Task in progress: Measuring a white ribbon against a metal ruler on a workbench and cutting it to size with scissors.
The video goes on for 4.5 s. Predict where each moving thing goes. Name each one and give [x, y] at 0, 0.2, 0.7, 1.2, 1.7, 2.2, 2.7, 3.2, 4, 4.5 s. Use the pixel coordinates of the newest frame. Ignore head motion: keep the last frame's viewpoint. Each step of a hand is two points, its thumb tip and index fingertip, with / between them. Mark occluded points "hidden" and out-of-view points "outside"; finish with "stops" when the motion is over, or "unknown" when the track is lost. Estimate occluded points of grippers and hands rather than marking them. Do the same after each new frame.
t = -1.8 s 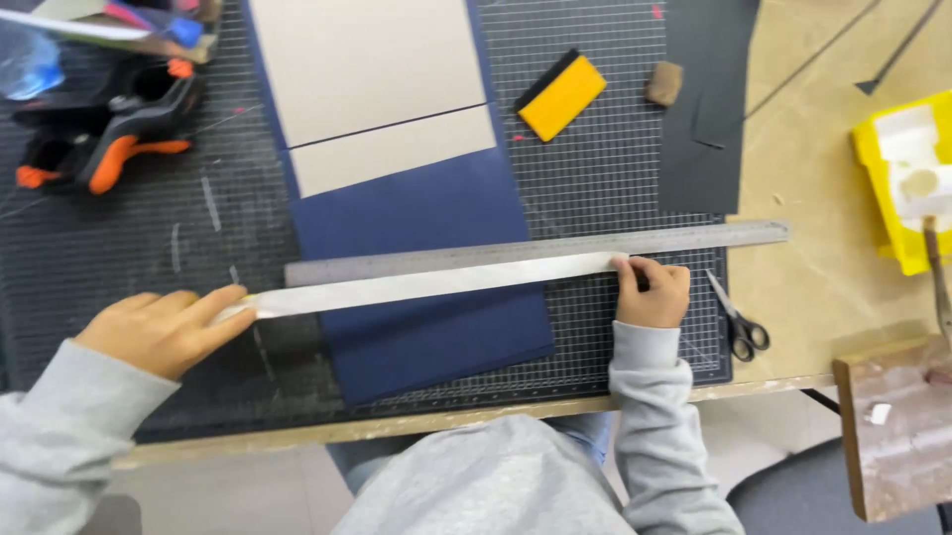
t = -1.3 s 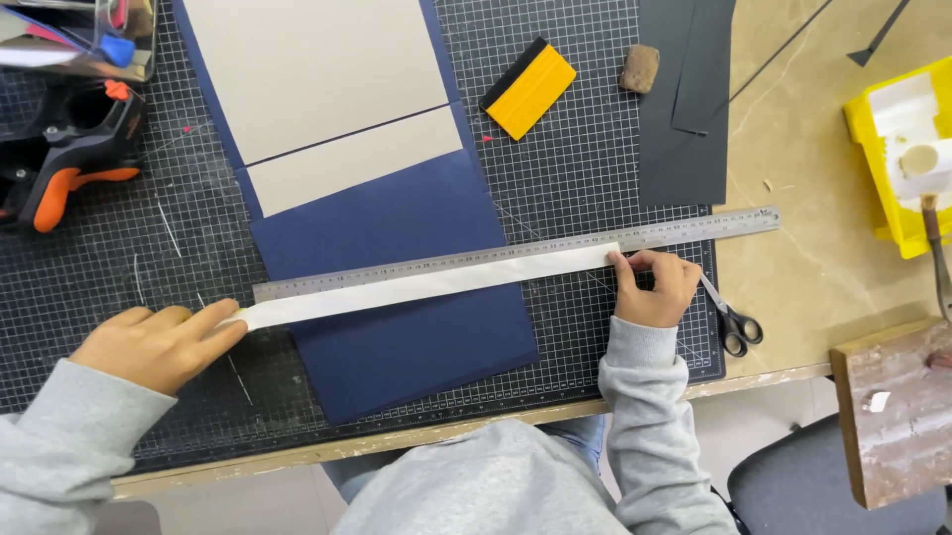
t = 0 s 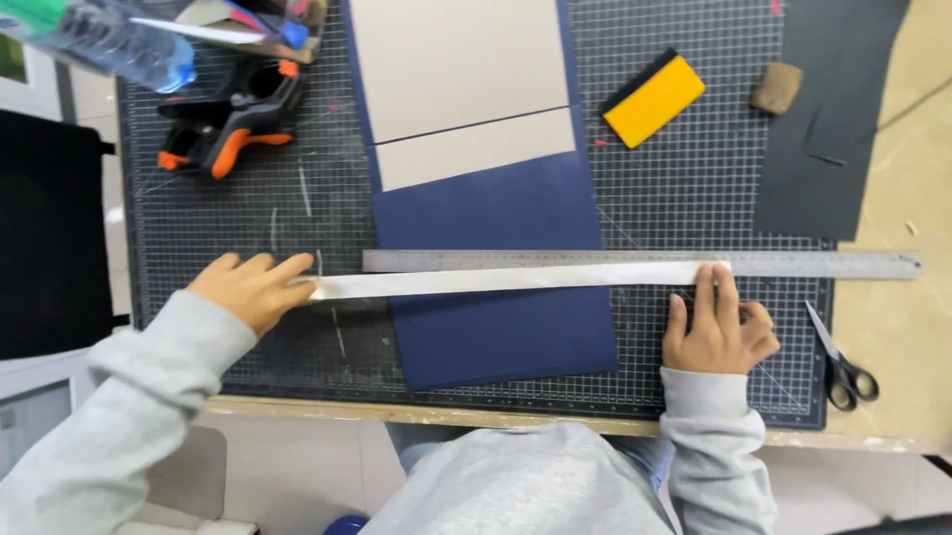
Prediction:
yellow spool of white ribbon: [297, 282] [306, 275] [309, 290] [313, 305] [317, 322] stops
black-handled scissors: [839, 366] [839, 366] [839, 366] [839, 366] [839, 366] [839, 366] [839, 366] [839, 366] [867, 351] [563, 410]
white ribbon length: [521, 278] [524, 272] [518, 267] [539, 267] [544, 270] [537, 271] [537, 270] [540, 269] [622, 257] [609, 259]
left hand: [285, 293]/[305, 290] [279, 286]/[318, 279] [302, 272]/[317, 265] [346, 268]/[327, 256] [344, 268]/[352, 255] [341, 259]/[347, 259] [344, 255]/[341, 259] [355, 261]/[347, 266] [481, 307]/[486, 304] [521, 343]/[523, 342]
right hand: [679, 293]/[710, 268] [673, 296]/[705, 269] [665, 300]/[702, 270] [665, 299]/[704, 270] [665, 299]/[702, 271] [664, 300]/[697, 275] [666, 299]/[697, 275] [684, 305]/[722, 282] [839, 379]/[855, 373] [560, 447]/[559, 450]

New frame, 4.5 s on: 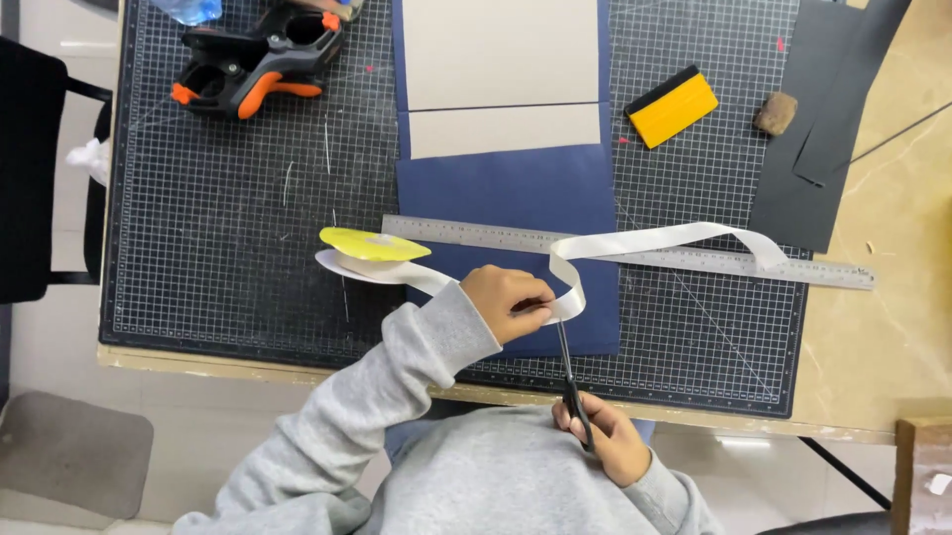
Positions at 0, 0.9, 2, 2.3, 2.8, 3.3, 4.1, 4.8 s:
left hand: [546, 313]/[547, 313] [544, 312]/[545, 316] [549, 330]/[569, 318] [554, 333]/[574, 322] [556, 336]/[575, 324] [557, 342]/[579, 329] [557, 341]/[580, 326] [554, 345]/[574, 331]

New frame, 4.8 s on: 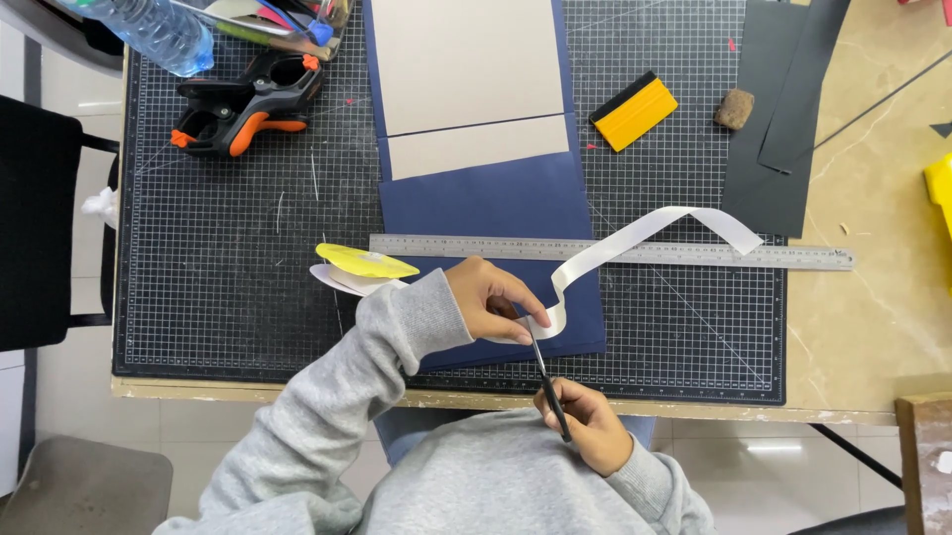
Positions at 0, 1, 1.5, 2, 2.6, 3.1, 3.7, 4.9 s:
yellow spool of white ribbon: [363, 269] [363, 269] [363, 269] [363, 269] [363, 269] [363, 269] [371, 268] [469, 331]
black-handled scissors: [546, 380] [540, 378] [536, 376] [537, 375] [536, 373] [535, 371] [672, 318] [686, 313]
white ribbon length: [628, 236] [632, 242] [636, 245] [636, 245] [637, 245] [637, 244] [624, 267] [624, 267]
left hand: [529, 341]/[547, 326] [529, 353]/[545, 337] [530, 359]/[565, 308] [536, 352]/[564, 299] [534, 349]/[563, 299] [533, 353]/[561, 302] [355, 332]/[372, 227] [434, 340]/[451, 309]
right hand: [543, 412]/[551, 417] [538, 412]/[544, 415] [537, 411]/[539, 412] [533, 406]/[536, 410] [531, 404]/[537, 411] [529, 402]/[535, 409] [668, 355]/[670, 340] [559, 371]/[554, 366]

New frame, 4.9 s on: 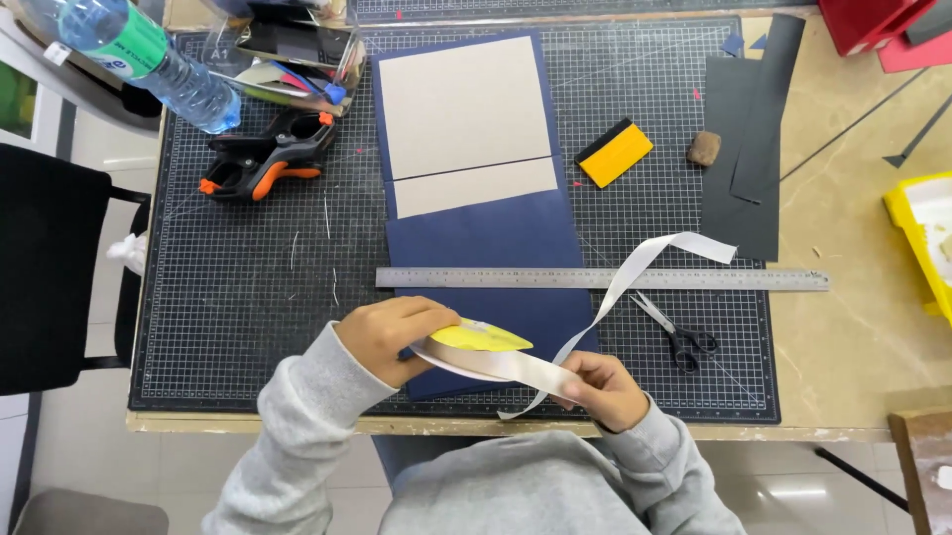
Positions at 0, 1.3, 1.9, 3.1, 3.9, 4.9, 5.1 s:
yellow spool of white ribbon: [473, 348] [360, 355] [373, 352] [354, 377] [357, 312] [352, 270] [346, 268]
white ribbon length: [616, 290] [660, 229] [851, 78] stops
white ribbon length: hidden [470, 343] [480, 348] [496, 323] [514, 297] [508, 280] [506, 278]
left hand: [440, 357]/[455, 327] [358, 365]/[367, 328] [380, 365]/[386, 332] [365, 373]/[377, 320] [322, 315]/[347, 305] [335, 296]/[336, 276] [342, 283]/[334, 277]
right hand: [559, 388]/[554, 385] [732, 192]/[732, 190] [552, 275]/[591, 281] [623, 311]/[620, 304] [658, 300]/[663, 303] [676, 281]/[682, 285] [667, 288]/[673, 281]

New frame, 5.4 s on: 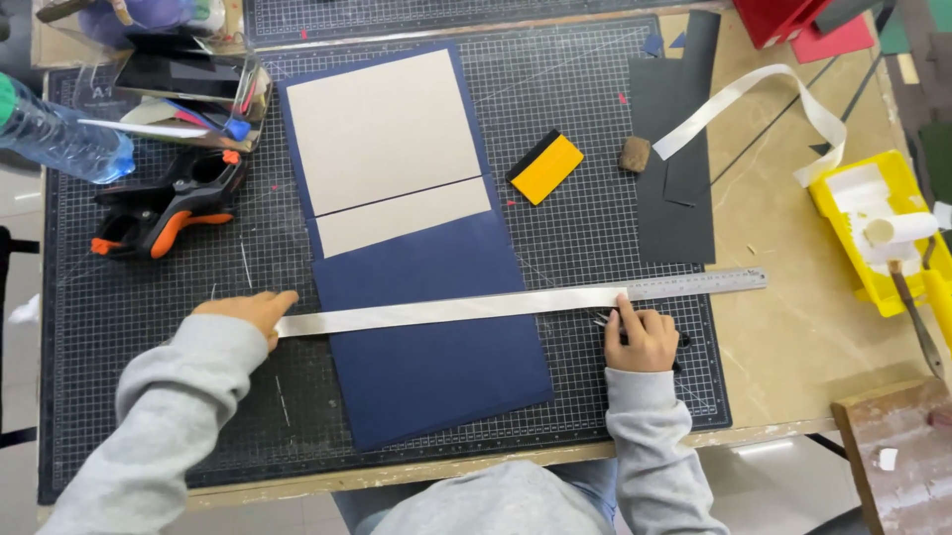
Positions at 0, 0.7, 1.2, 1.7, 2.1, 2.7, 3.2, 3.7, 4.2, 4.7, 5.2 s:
black-handled scissors: [610, 324] [610, 324] [610, 324] [610, 324] [610, 324] [610, 324] [665, 365] [552, 448] [515, 454] stops
white ribbon length: [454, 309] [473, 312] [467, 319] [461, 317] [474, 313] [473, 313] [542, 308] [562, 304] [567, 302] [560, 309] [563, 311]
left hand: [270, 331]/[290, 297] [289, 321]/[295, 314] [298, 333]/[288, 331] [298, 334]/[295, 330] [304, 322]/[303, 320] [293, 328]/[300, 328] [395, 358]/[398, 356] [470, 374]/[473, 379] [475, 378]/[477, 383] [455, 395]/[482, 371] [465, 413]/[483, 396]
right hand: [616, 312]/[618, 299] [619, 313]/[619, 301] [617, 312]/[619, 297] [619, 316]/[618, 302] [623, 317]/[623, 304] [626, 317]/[628, 302] [673, 385]/[690, 376] [551, 481]/[548, 482] [508, 479]/[519, 499] [509, 479]/[524, 502] [510, 486]/[525, 506]

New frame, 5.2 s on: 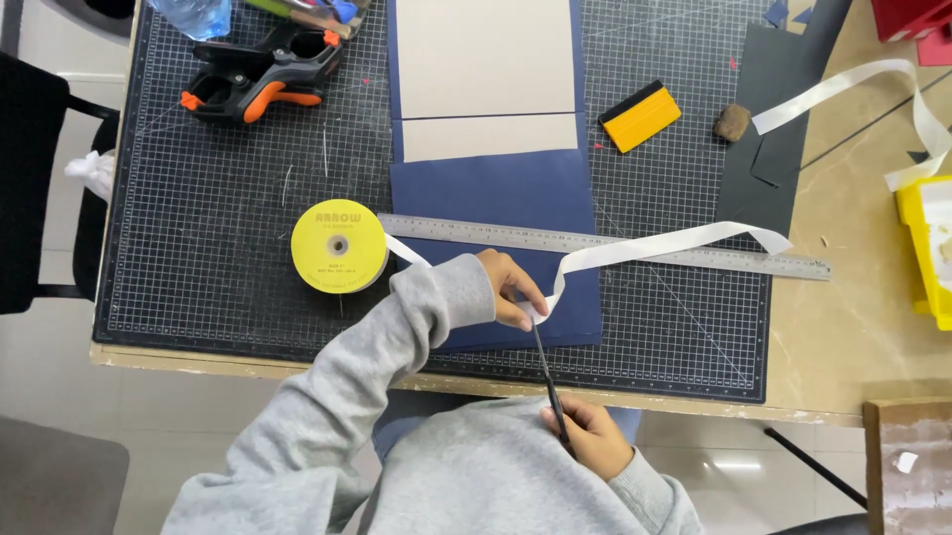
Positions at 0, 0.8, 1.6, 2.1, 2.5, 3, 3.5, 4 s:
black-handled scissors: [552, 389] [553, 388] [549, 390] [548, 388] [547, 388] [546, 387] [539, 381] [532, 376]
white ribbon length: [647, 247] [649, 246] [650, 249] [653, 251] [654, 254] [656, 255] [653, 263] [648, 267]
right hand: [544, 411]/[556, 431] [545, 410]/[555, 428] [540, 407]/[555, 426] [538, 404]/[554, 422] [536, 403]/[554, 421] [534, 403]/[552, 422] [529, 401]/[547, 418] [523, 397]/[536, 410]

